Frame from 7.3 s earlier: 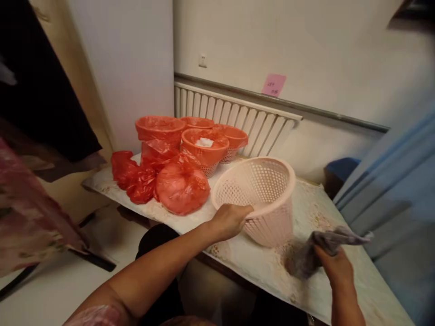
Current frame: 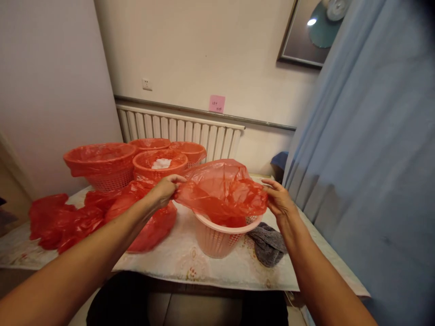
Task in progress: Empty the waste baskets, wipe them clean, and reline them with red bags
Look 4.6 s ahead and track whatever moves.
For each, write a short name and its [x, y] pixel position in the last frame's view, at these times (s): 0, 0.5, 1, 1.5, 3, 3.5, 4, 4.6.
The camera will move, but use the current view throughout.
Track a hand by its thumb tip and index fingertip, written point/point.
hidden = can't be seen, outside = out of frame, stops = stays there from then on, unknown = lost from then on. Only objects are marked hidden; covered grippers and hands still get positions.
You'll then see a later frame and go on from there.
red plastic bag: [223, 193] [226, 199] [224, 202] [227, 204] [227, 206] [226, 208] [226, 210] [226, 205]
left hand: [182, 189]/[186, 181] [179, 195]/[186, 185] [197, 190]/[194, 176] [214, 186]/[212, 182] [205, 174]/[203, 177] unknown

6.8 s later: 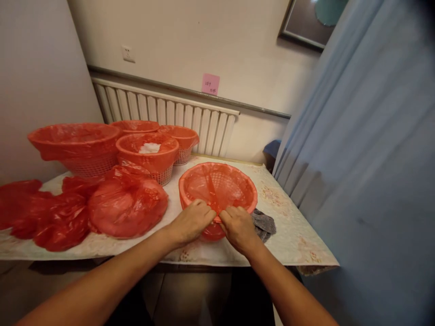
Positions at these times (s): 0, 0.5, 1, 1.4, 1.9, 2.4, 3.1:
left hand: [206, 213]/[206, 218] [200, 210]/[199, 216] [195, 208]/[193, 213] [197, 210]/[194, 216] [209, 220]/[205, 222] [202, 218]/[199, 216] [184, 189]/[182, 174]
right hand: [223, 218]/[227, 221] [224, 218]/[228, 220] [228, 218]/[231, 220] [224, 219]/[228, 220] [211, 220]/[216, 219] [218, 218]/[221, 220] [216, 227]/[221, 232]

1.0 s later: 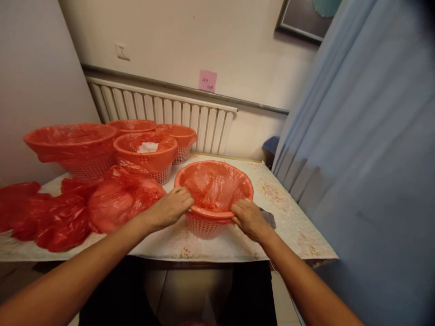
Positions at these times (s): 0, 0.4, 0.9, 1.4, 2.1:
left hand: [194, 206]/[192, 211] [196, 208]/[194, 214] [209, 218]/[205, 220] [201, 216]/[199, 214] [183, 188]/[181, 173]
right hand: [227, 215]/[231, 217] [224, 217]/[228, 217] [211, 218]/[215, 217] [217, 216]/[220, 218] [215, 225]/[221, 229]

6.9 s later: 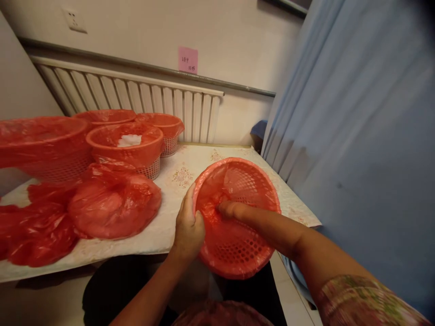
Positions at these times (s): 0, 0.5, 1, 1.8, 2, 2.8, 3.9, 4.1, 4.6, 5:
pale pink mesh waste basket: [236, 217] [213, 191] [210, 186] stops
red plastic bag: [235, 216] [213, 189] [211, 181] stops
left hand: [197, 211]/[197, 181] [181, 188]/[180, 168] [174, 172]/[170, 168] [216, 205]/[216, 198] [216, 205]/[217, 198] [216, 205]/[217, 199] [215, 207]/[215, 200] stops

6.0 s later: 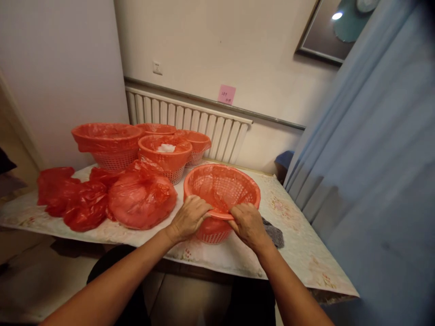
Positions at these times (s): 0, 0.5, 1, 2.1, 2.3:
pale pink mesh waste basket: [221, 202] [220, 200] [220, 205] [242, 181] [267, 168]
red plastic bag: [222, 194] [220, 193] [222, 197] [244, 175] [269, 163]
left hand: [210, 214]/[211, 212] [219, 221]/[220, 221] [199, 214]/[204, 213] [195, 221]/[193, 219] [208, 218]/[206, 214]
right hand: [226, 217]/[232, 218] [219, 220]/[225, 222] [233, 226]/[237, 220] [267, 199]/[265, 200] [283, 182]/[282, 183]

